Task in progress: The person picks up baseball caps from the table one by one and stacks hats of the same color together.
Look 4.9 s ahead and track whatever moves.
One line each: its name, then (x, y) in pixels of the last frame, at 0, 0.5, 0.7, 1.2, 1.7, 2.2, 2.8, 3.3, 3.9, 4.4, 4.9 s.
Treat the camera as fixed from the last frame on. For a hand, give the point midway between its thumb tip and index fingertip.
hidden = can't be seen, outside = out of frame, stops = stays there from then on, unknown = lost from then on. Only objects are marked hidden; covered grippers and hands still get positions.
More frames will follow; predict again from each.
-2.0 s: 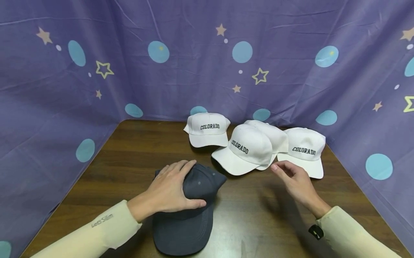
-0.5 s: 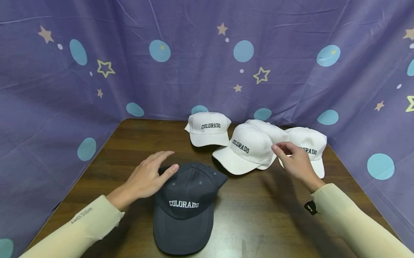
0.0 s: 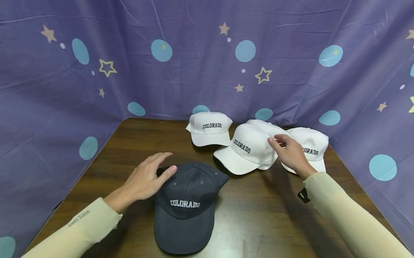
white Colorado baseball cap: (246, 149) (246, 149) (247, 149) (244, 153) (245, 153) (252, 154) (259, 163) (262, 176) (263, 195) (259, 205) (261, 206)
right hand: (267, 138) (264, 137) (264, 137) (258, 145) (256, 140) (262, 137) (270, 143) (276, 155) (277, 169) (273, 177) (274, 178)

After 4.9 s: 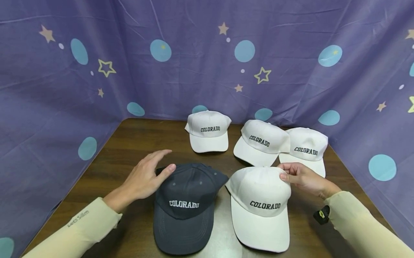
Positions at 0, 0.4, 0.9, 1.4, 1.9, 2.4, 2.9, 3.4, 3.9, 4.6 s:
white Colorado baseball cap: (261, 143) (261, 143) (261, 143) (261, 143) (261, 143) (261, 143) (258, 144) (257, 147) (258, 151) (265, 143)
right hand: (273, 178) (271, 173) (274, 167) (272, 152) (268, 136) (267, 130) (267, 132) (266, 136) (266, 141) (273, 124)

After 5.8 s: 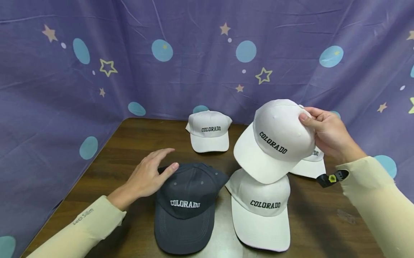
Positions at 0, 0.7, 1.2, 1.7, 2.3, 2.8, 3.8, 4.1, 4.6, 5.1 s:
white Colorado baseball cap: (276, 141) (274, 164) (272, 179) (265, 197) (262, 206) stops
right hand: (293, 114) (284, 133) (277, 145) (269, 162) (263, 169) (262, 168) (285, 146) (296, 140) (302, 132) (303, 127)

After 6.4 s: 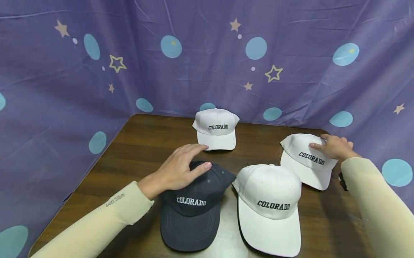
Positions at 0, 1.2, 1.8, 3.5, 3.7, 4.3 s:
white Colorado baseball cap: (309, 160) (317, 157) (323, 143) (292, 168) (290, 171) (284, 181)
right hand: (311, 139) (321, 131) (335, 115) (303, 131) (301, 134) (291, 146)

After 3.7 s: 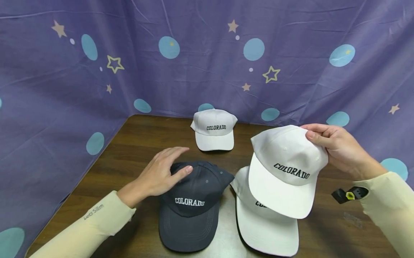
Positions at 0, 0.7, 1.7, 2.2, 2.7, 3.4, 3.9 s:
white Colorado baseball cap: (288, 171) (281, 181) (272, 211) (270, 209) (271, 209) (269, 209) (269, 203)
right hand: (298, 134) (289, 146) (276, 174) (272, 173) (275, 173) (262, 192) (260, 187)

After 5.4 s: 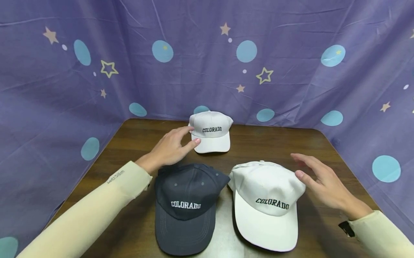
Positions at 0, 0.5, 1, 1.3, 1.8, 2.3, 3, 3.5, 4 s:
white Colorado baseball cap: (211, 132) (211, 132) (211, 132) (211, 132) (212, 131) (213, 135) (211, 142) (209, 133) (218, 121)
left hand: (192, 133) (195, 127) (197, 124) (202, 121) (205, 120) (203, 123) (198, 128) (205, 117) (209, 101)
right hand: (290, 164) (295, 165) (297, 166) (298, 166) (298, 167) (298, 167) (301, 166) (303, 166) (306, 166)

